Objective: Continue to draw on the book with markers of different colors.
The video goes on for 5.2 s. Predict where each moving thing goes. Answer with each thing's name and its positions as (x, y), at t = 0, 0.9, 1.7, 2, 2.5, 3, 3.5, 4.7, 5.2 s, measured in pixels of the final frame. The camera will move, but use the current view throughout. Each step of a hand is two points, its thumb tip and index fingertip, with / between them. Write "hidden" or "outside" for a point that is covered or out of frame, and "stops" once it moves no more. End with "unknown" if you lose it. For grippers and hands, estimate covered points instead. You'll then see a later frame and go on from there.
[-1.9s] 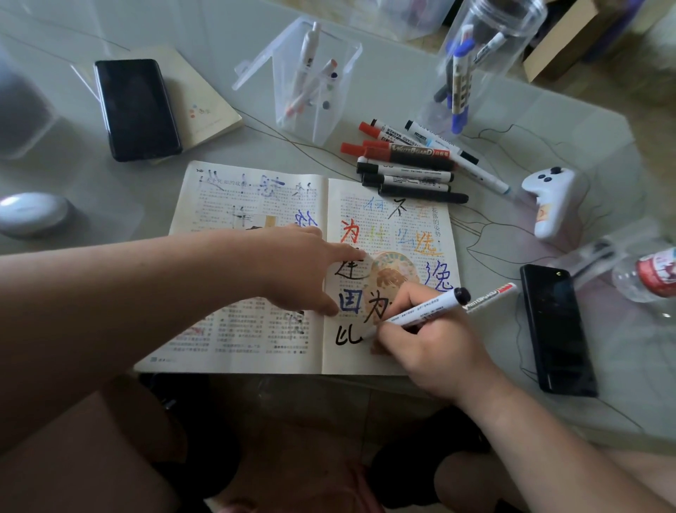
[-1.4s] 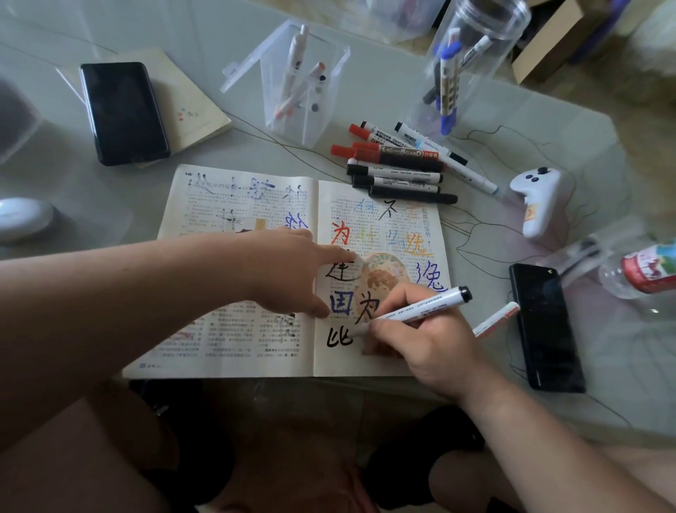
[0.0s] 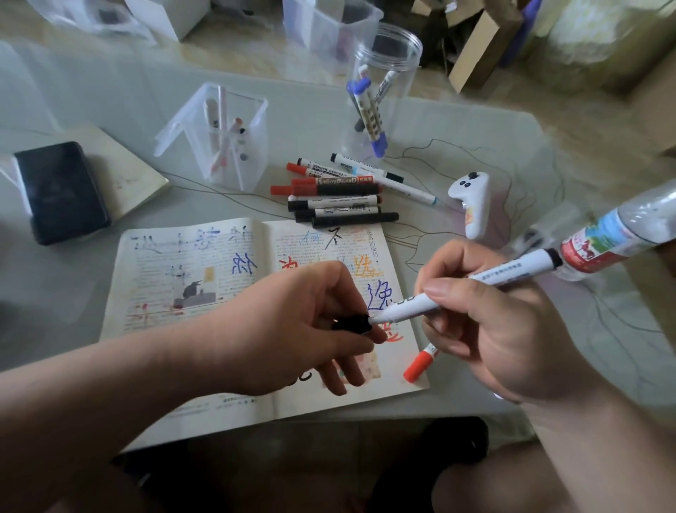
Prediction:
white marker with black cap: (470, 283) (363, 294) (366, 237) (439, 46) (376, 72) (376, 72) (376, 72) hidden hidden
white marker with red cap: (425, 359) (425, 359) (425, 359) (425, 359) (425, 359) (409, 340) (405, 325) hidden (389, 267)
left hand: (365, 343)/(349, 321) (319, 264)/(318, 283) (294, 181)/(273, 222) (268, 171)/(253, 196) (288, 215)/(260, 232) (295, 319)/(282, 304) (284, 355)/(275, 333) (368, 276)/(365, 286) (305, 303)/(311, 267)
right hand: (434, 288)/(432, 297) (364, 313)/(361, 298) (354, 218)/(375, 214) outside (437, 45)/(444, 35) (416, 285)/(432, 293) (447, 332)/(420, 318) (364, 244)/(350, 258) (393, 248)/(412, 256)

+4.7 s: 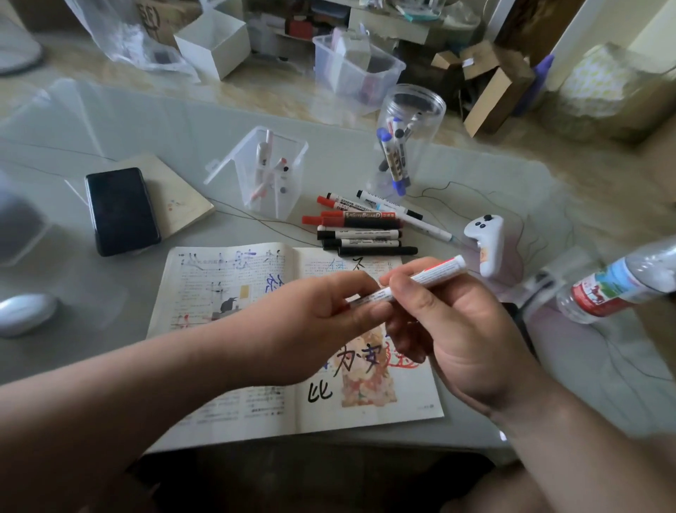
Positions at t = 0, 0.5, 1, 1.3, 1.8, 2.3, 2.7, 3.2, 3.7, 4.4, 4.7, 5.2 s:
white marker with red cap: (410, 283) (445, 294) (420, 306) (403, 332) (392, 347) (389, 354) (385, 359) (384, 363) (388, 362) (391, 360) (388, 367) (386, 375)
left hand: (402, 305)/(395, 314) (335, 326)/(342, 294) (336, 314)/(334, 314) (316, 345)/(307, 338) (321, 351)/(315, 330) (305, 343)/(324, 323) (315, 350)/(326, 340) (312, 346)/(320, 346) (316, 346)/(323, 344) stops
right hand: (401, 278)/(387, 289) (418, 282)/(436, 290) (415, 300)/(391, 302) (372, 348)/(380, 346) (361, 358)/(360, 359) (352, 372)/(362, 364) (349, 376)/(362, 370) (345, 376)/(359, 372) (355, 369)/(371, 370) (359, 371)/(376, 372) (350, 382)/(366, 381) (351, 394)/(360, 390)

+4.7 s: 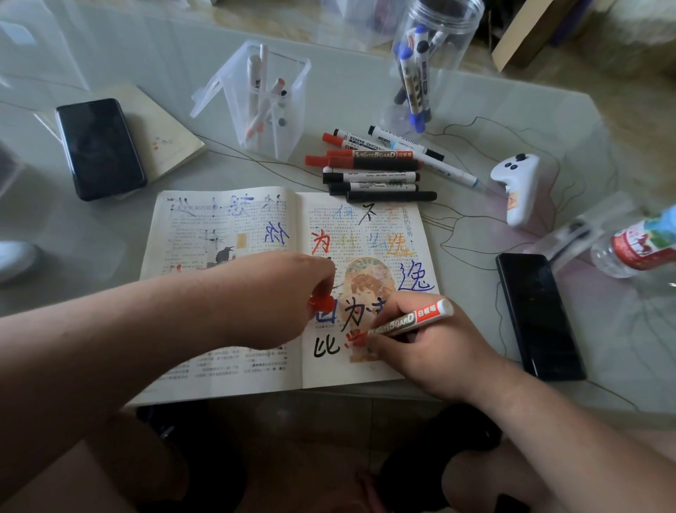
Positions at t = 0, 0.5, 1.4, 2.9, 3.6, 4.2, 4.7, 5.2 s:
white marker with red cap: (406, 322) (402, 330) (457, 255) (402, 190) outside hidden hidden hidden
all-black marker: (391, 196) (391, 196) (391, 196) (391, 196) (391, 196) (382, 192) (373, 216) (449, 251)
left hand: (323, 296)/(329, 295) (323, 295)/(329, 295) (360, 279)/(364, 273) (367, 165)/(350, 194) (336, 140)/(322, 165) (338, 232)/(320, 243) (344, 239)/(338, 219) (404, 267)/(415, 275)
right hand: (361, 336)/(378, 336) (361, 349)/(371, 345) (419, 259)/(417, 264) (430, 190)/(421, 202) outside (403, 189)/(396, 184) (383, 226)/(390, 219) (425, 256)/(418, 254)

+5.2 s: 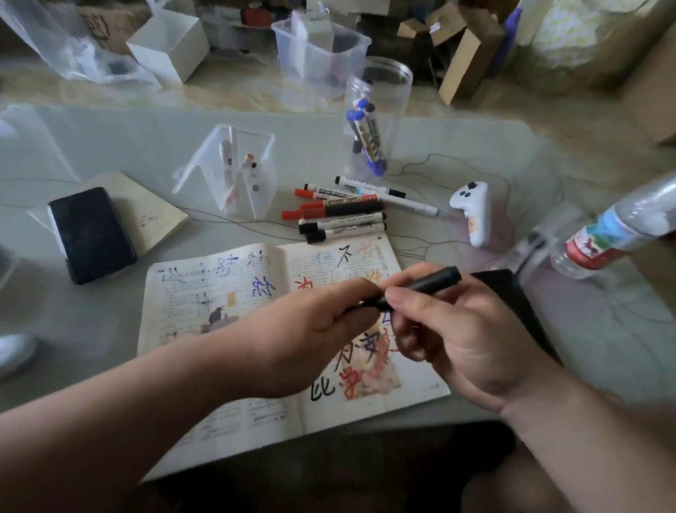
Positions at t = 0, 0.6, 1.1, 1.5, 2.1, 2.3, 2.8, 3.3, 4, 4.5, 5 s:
all-black marker: (412, 289) (464, 299) (425, 340) (419, 348) (421, 348) (419, 352) (437, 318) (438, 254) (399, 273) (360, 293) (377, 247)
left hand: (376, 309)/(387, 314) (378, 284)/(367, 305) (307, 329)/(343, 329) (307, 330)/(343, 322) (316, 327)/(348, 321) (324, 325)/(354, 317) (339, 329)/(362, 303) (360, 299)/(355, 286) (344, 266)/(337, 300) (313, 224)/(309, 279) (331, 215)/(313, 256)
right hand: (391, 297)/(385, 296) (425, 282)/(440, 297) (388, 361)/(395, 351) (389, 363)/(398, 359) (392, 371)/(398, 366) (388, 369)/(397, 365) (398, 338)/(407, 332) (412, 262)/(405, 263) (372, 291)/(359, 266) (357, 297)/(360, 299) (390, 248)/(391, 240)

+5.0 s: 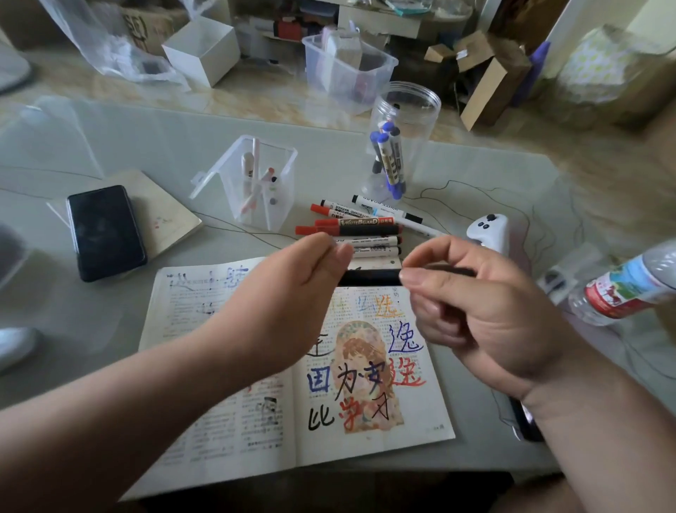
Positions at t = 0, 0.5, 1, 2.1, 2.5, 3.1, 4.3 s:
all-black marker: (391, 277) (364, 271) (444, 74) (407, 151) stops
white marker with black cap: (368, 241) (368, 241) (368, 241) (347, 243) (346, 243) (417, 322) (456, 372)
left hand: (347, 242)/(324, 282) (328, 238)/(289, 275) (319, 225)/(275, 258) (322, 309)/(295, 316) (320, 302)/(298, 307) (397, 326)/(379, 354) (320, 361)/(356, 358)
right hand: (406, 283)/(407, 274) (372, 270)/(366, 257) (437, 36)/(442, 61) (383, 252)/(370, 241) (379, 249)/(373, 249) (406, 310)/(403, 317) (426, 368)/(412, 372)

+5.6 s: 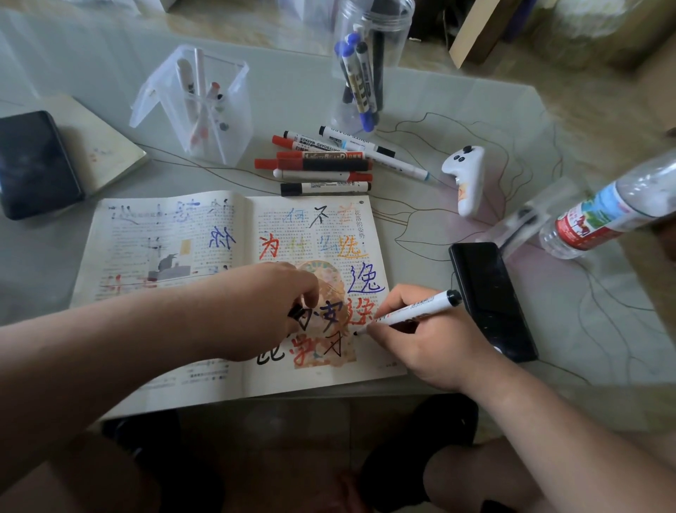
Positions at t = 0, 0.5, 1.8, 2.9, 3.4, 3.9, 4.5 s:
white marker with black cap: (412, 312) (409, 319) (415, 317) (414, 320) (423, 304) (422, 306) (429, 283)
left hand: (302, 318)/(322, 303) (299, 317)/(314, 310) (299, 319)/(313, 313) (297, 319)/(313, 314) (298, 319)/(313, 313) (297, 319)/(314, 311) (335, 320)/(343, 308)
right hand: (369, 325)/(382, 327) (365, 337)/(375, 334) (369, 336)/(383, 336) (367, 342)/(379, 341) (378, 324)/(395, 327) (374, 323)/(389, 326) (382, 297)/(380, 294)

